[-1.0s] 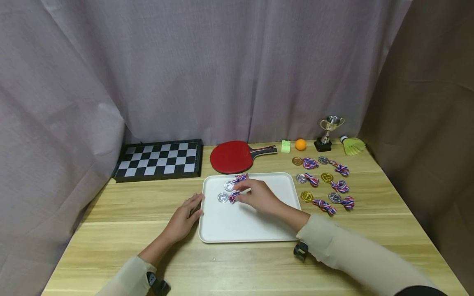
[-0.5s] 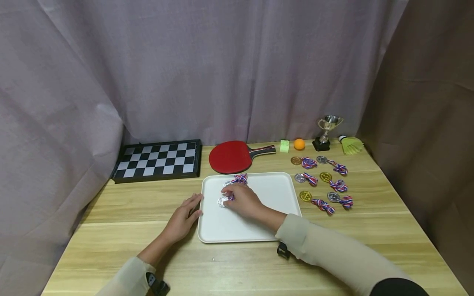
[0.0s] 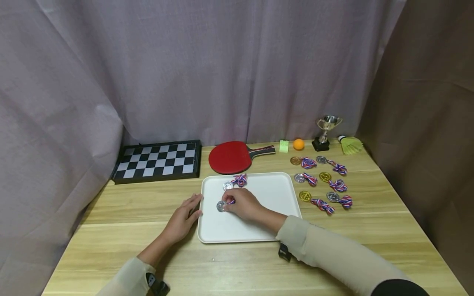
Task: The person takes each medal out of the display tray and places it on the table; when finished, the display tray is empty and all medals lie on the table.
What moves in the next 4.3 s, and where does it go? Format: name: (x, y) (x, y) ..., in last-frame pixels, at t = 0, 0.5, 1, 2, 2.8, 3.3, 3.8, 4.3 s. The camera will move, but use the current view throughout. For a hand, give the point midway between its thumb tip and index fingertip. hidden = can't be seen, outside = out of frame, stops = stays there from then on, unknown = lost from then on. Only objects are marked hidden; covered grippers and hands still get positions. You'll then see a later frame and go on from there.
silver medal with striped ribbon: (223, 205) (233, 210) (271, 212) (315, 223) (310, 222) stops
right hand: (232, 206) (242, 209) (278, 208) (321, 218) (298, 200) (258, 184) (237, 182) (236, 183)

